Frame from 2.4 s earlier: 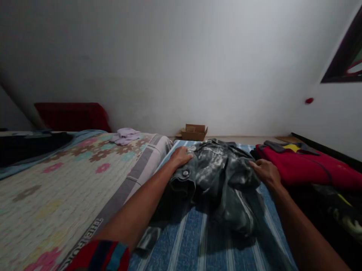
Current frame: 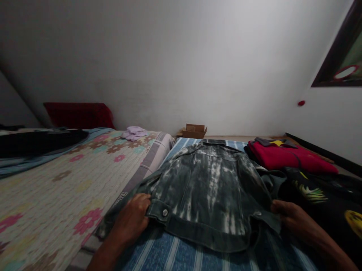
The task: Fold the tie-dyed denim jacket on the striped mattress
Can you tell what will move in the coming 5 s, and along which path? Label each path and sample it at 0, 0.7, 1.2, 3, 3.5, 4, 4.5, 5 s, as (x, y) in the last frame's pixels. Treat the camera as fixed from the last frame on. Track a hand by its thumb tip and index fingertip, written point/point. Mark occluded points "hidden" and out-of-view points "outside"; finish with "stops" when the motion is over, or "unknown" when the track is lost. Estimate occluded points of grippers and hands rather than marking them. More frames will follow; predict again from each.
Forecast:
gray-green tie-dyed denim jacket: (209, 192) (209, 197) (213, 199) (211, 197) (208, 197) (222, 194) (215, 194) (210, 193)
right hand: (280, 222)/(280, 222) (292, 227)/(283, 230) (220, 251)/(207, 240) (204, 250)/(199, 239) (169, 245)/(171, 217) (173, 238)/(173, 221) (177, 232)/(175, 224) (260, 197)/(258, 192)

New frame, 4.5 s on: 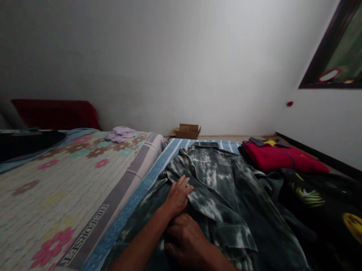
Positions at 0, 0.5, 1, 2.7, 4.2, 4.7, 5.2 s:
gray-green tie-dyed denim jacket: (211, 202) (205, 200) (210, 205) (207, 214) (206, 182) stops
left hand: (181, 198)/(194, 188) (150, 171)/(151, 168) (150, 200)/(145, 207) unknown
right hand: (168, 251)/(165, 240) (259, 205)/(257, 199) (277, 226)/(277, 225) (292, 244)/(292, 246) (215, 200)/(220, 190) stops

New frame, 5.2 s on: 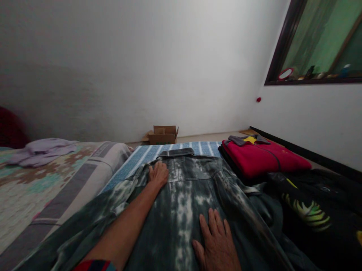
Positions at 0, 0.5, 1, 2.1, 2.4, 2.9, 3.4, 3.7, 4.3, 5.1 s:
left hand: (169, 169)/(168, 168) (203, 168)/(201, 163) (205, 165)/(202, 161) (187, 212)/(179, 197) (184, 215)/(178, 199) unknown
right hand: (192, 241)/(200, 218) (192, 240)/(199, 216) (191, 239)/(198, 216) (198, 239)/(206, 214) (200, 239)/(209, 214) unknown

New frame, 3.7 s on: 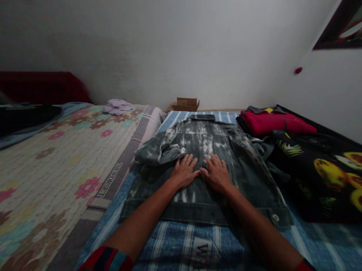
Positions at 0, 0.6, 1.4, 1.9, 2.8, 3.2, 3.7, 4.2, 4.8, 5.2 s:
left hand: (201, 171)/(197, 159) (199, 169)/(195, 158) (191, 168)/(186, 157) (185, 168)/(177, 157) (191, 173)/(182, 167) (212, 152)/(204, 144) (211, 151)/(203, 143) (208, 151)/(203, 144) (206, 141)/(202, 137) (209, 138)/(201, 132)
right hand: (202, 168)/(208, 158) (208, 175)/(213, 163) (222, 171)/(228, 162) (222, 169)/(228, 161) (223, 168)/(229, 161) (222, 170)/(229, 162) (217, 168)/(221, 161) (211, 151)/(216, 146) stops

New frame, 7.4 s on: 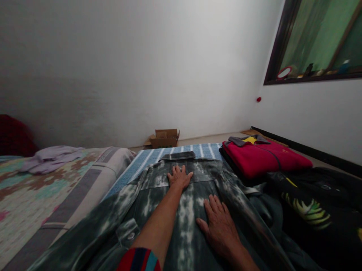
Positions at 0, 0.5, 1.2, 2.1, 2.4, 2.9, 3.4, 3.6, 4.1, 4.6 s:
gray-green tie-dyed denim jacket: (181, 211) (181, 211) (181, 211) (181, 211) (181, 211) (181, 211) (181, 211) (181, 211) (183, 230) (184, 234)
left hand: (191, 172)/(184, 166) (204, 180)/(197, 172) unknown

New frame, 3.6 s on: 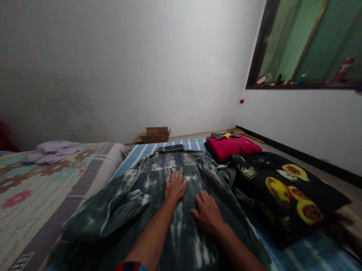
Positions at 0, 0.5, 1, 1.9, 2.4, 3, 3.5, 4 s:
gray-green tie-dyed denim jacket: (173, 202) (173, 201) (173, 203) (169, 204) (169, 206) (169, 206) (163, 200) (158, 196)
right hand: (193, 209)/(196, 196) (233, 213)/(235, 204) (240, 219)/(239, 215) (211, 221)/(207, 217) (185, 229)/(189, 229) (228, 200)/(226, 197) (183, 165)/(180, 162) (181, 180)/(180, 172)

